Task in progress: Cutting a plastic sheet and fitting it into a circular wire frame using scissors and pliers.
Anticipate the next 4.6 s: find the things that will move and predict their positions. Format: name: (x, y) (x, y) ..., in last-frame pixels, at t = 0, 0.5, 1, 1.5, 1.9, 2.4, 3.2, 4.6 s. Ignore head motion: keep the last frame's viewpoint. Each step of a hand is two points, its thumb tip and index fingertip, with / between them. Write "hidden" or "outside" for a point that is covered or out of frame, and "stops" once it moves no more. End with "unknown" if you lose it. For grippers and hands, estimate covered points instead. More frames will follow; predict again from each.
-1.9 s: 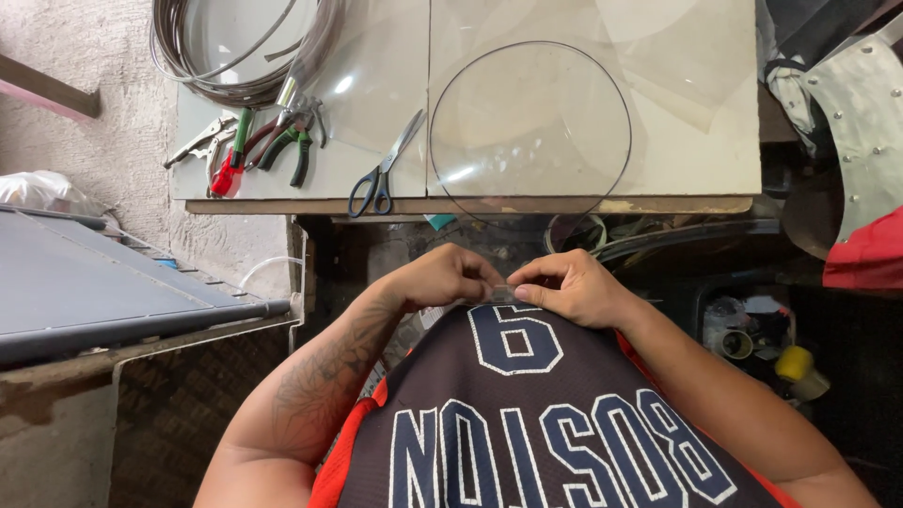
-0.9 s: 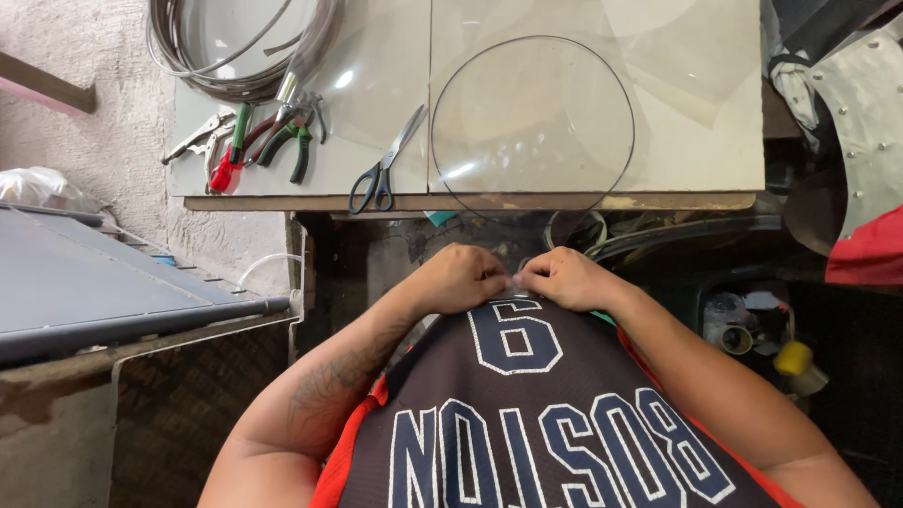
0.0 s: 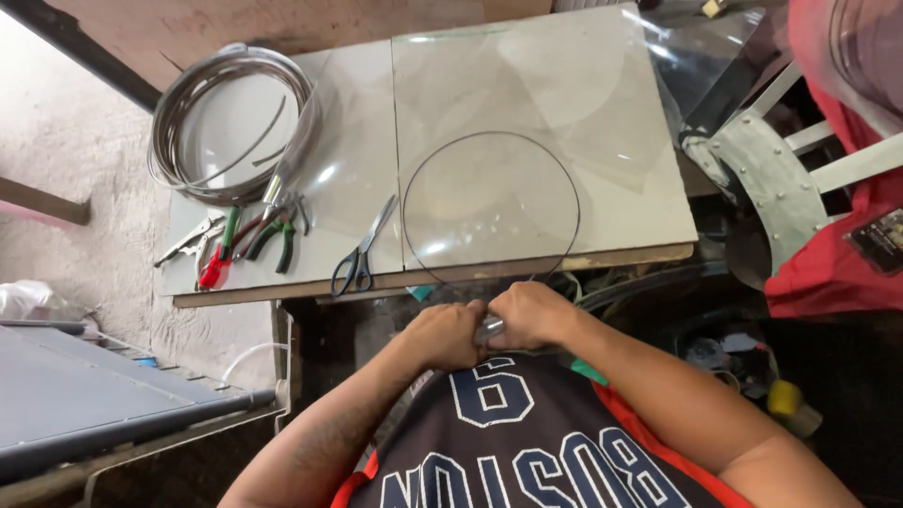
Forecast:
clear plastic sheet: (473, 205) (484, 205) (486, 203) (481, 207) (473, 201) (476, 208) (461, 187) (461, 202)
left hand: (494, 348)/(476, 324) (479, 326)/(465, 329) (479, 322)/(466, 319) (471, 321)/(460, 320) (473, 323)/(460, 321) (463, 334)/(455, 331) (414, 295)/(406, 287) (445, 317)/(443, 320)
right hand: (487, 340)/(505, 324) (484, 316)/(493, 320) (492, 308)/(495, 311) (487, 305)/(491, 307) (484, 299)/(486, 302) (480, 317)/(485, 318) (470, 297)/(468, 270) (486, 319)/(489, 298)

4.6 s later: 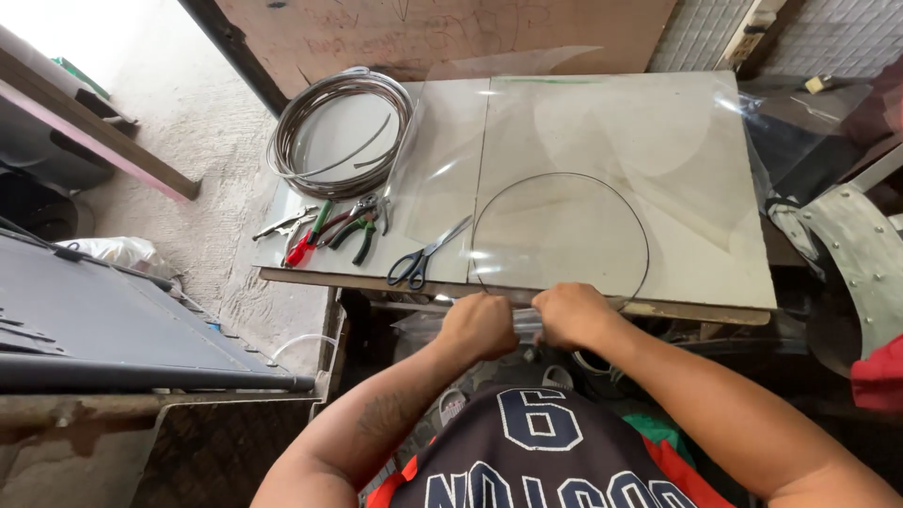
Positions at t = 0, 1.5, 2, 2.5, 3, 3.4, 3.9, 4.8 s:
clear plastic sheet: (536, 226) (531, 235) (537, 234) (540, 242) (538, 246) (530, 247) (535, 258) (523, 274)
left hand: (504, 328)/(500, 331) (504, 348)/(498, 338) (513, 329)/(501, 334) (508, 322)/(503, 323) (499, 345)/(492, 340) (501, 347)/(492, 347) (511, 334)/(501, 344) (498, 352)/(492, 338)
right hand: (540, 341)/(546, 322) (522, 327)/(521, 331) (529, 326)/(536, 337) (535, 323)/(535, 319) (531, 331)/(526, 331) (524, 334)/(521, 336) (531, 345)/(530, 342) (530, 348)/(522, 339)

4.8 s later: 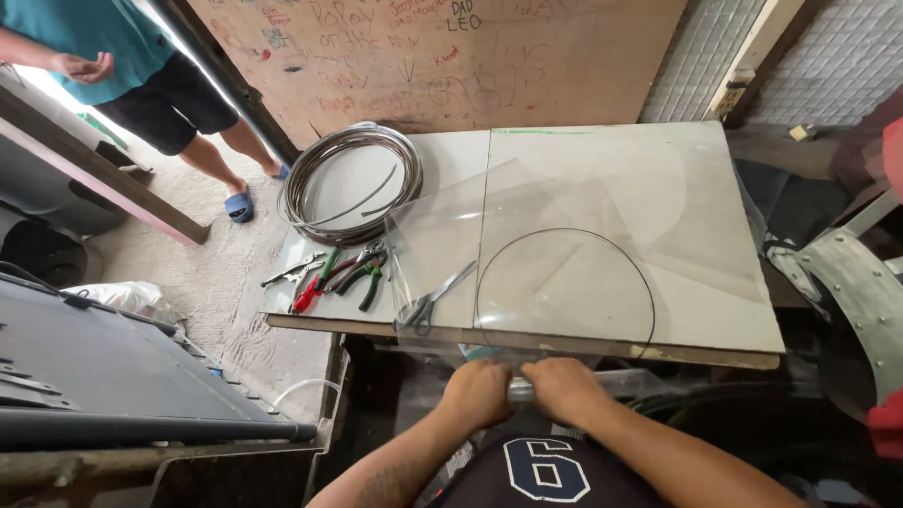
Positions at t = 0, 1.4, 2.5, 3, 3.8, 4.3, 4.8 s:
clear plastic sheet: (529, 317) (538, 281) (524, 319) (523, 309) (499, 316) (499, 300) (509, 297)
circular wire frame: (566, 301) (586, 238) (596, 286) stops
left hand: (506, 398)/(500, 383) (513, 308)/(509, 303) (486, 355)/(479, 347) (473, 340)/(472, 332) (480, 331)/(478, 333) (465, 328)/(462, 327) (460, 315)/(454, 312)
right hand: (539, 394)/(531, 384) (566, 359)/(564, 334) (536, 379)/(534, 360) (543, 380)/(536, 366) (511, 330)/(504, 323) (533, 318)/(526, 287) (606, 304)/(594, 292)

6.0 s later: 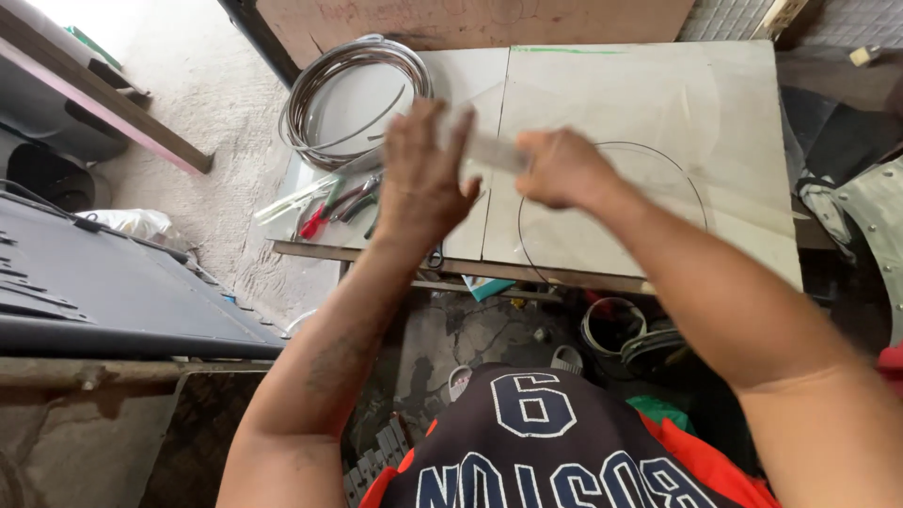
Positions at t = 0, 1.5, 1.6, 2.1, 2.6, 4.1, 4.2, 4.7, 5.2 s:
clear plastic sheet: (494, 155) (419, 99) (408, 102) (427, 67) (437, 64) (448, 157) (460, 202) (491, 328) (498, 357)
left hand: (469, 166)/(456, 112) (362, 73)/(361, 75) (364, 132)/(382, 105) (382, 59)/(386, 66) (363, 37)/(375, 65) (353, 185)/(357, 178) (364, 232)/(369, 231) (478, 366)/(463, 366) (479, 366)/(473, 362)
right hand: (525, 184)/(524, 169) (437, 108)/(439, 81) (428, 94)/(428, 71) (460, 35)/(452, 30) (465, 80)/(461, 55) (612, 122)/(659, 129) (620, 187)/(648, 162) (506, 348)/(491, 321) (506, 375)/(497, 355)

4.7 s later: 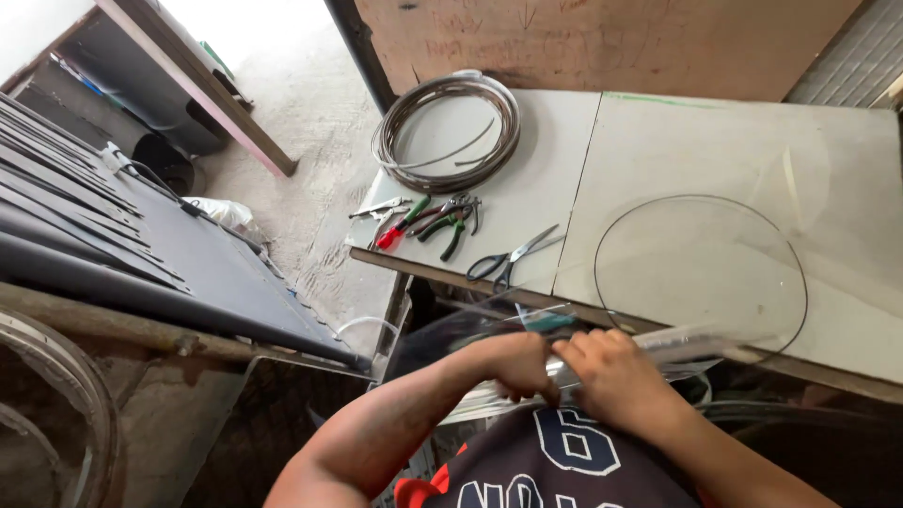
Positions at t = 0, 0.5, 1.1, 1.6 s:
clear plastic sheet: (564, 367) (559, 398) (575, 399) (591, 397)
left hand: (550, 403)/(533, 400) (540, 404)/(532, 398) (557, 407)/(551, 400) (575, 388)/(570, 378)
right hand: (574, 390)/(562, 359) (564, 418)/(556, 396) (588, 409)/(577, 402) (602, 408)/(599, 396)

